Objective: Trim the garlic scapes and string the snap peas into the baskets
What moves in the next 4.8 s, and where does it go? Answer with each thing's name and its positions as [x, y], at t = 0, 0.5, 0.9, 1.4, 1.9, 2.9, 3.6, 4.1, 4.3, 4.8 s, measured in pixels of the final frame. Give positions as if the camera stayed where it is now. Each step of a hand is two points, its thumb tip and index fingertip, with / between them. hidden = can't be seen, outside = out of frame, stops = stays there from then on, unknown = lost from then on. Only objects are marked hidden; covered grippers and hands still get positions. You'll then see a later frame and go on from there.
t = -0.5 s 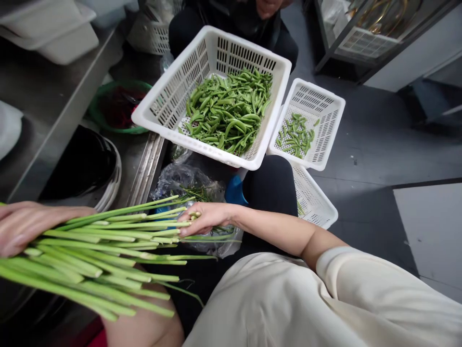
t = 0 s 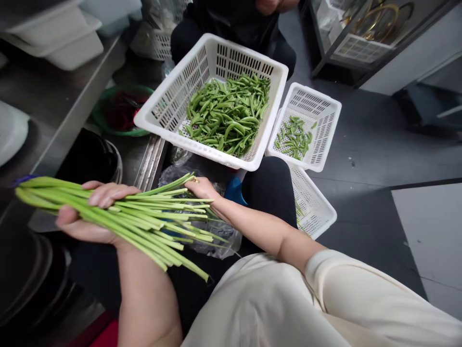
bundle of green garlic scapes with blue band: [112, 214] [132, 211] [135, 212] [133, 213] [131, 214] [128, 209] [136, 204] [141, 201] [134, 203] [134, 195]
handful of trimmed garlic scape tips: [196, 181] [222, 194] [224, 208] [218, 222] [211, 213] hidden [223, 217] [222, 218] [222, 212] [216, 200]
left hand: [48, 206]/[79, 190] [66, 198]/[95, 187] [74, 200]/[95, 190] unknown
right hand: [184, 185]/[183, 189] [209, 193]/[209, 192] [207, 223]/[213, 229] [192, 230]/[186, 232] [195, 217]/[174, 222] [183, 204]/[184, 206] [199, 207]/[202, 207] [187, 197]/[191, 194] [208, 192]/[214, 194] [201, 202]/[195, 199]

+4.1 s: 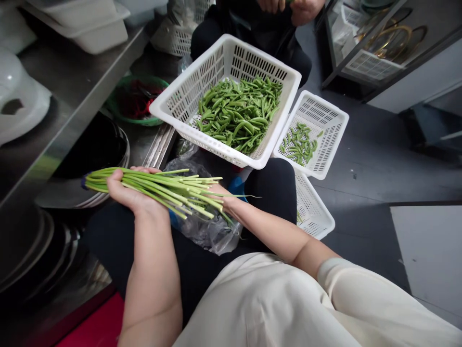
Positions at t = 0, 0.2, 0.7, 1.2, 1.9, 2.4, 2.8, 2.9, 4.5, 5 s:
bundle of green garlic scapes with blue band: [148, 187] [142, 188] [142, 181] [145, 180] [143, 181] [138, 181] [140, 175] [142, 173] [118, 159] [125, 157]
handful of trimmed garlic scape tips: [224, 212] [224, 208] [221, 193] [237, 169] [253, 203] [230, 176] [197, 181] [190, 177] [185, 169] [172, 156]
left hand: [114, 173]/[129, 173] [112, 174]/[124, 173] [133, 165]/[133, 169] [130, 161]/[136, 165] [128, 163]/[134, 164] [125, 164]/[131, 165] [135, 161]/[140, 160] [139, 159]/[145, 157] [155, 160]/[147, 159] [158, 158]/[150, 158]
right hand: [192, 188]/[196, 186] [212, 187]/[217, 189] [207, 193]/[201, 190] [219, 164]/[219, 165] [237, 212]/[239, 214] [212, 176]/[220, 176] [188, 181]/[182, 185] [186, 177]/[177, 180] [162, 184]/[172, 180] [164, 160]/[169, 159]

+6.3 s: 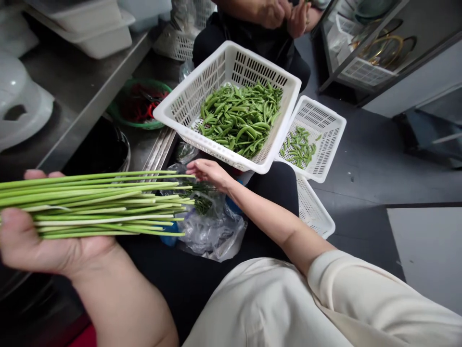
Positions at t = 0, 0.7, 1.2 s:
bundle of green garlic scapes with blue band: [72, 202] [88, 198] [73, 209]
left hand: [32, 207]/[32, 186] [36, 204]/[41, 176] [17, 199]/[36, 183]
right hand: [193, 161]/[188, 166] [190, 229]/[177, 226] [221, 182]/[219, 184]

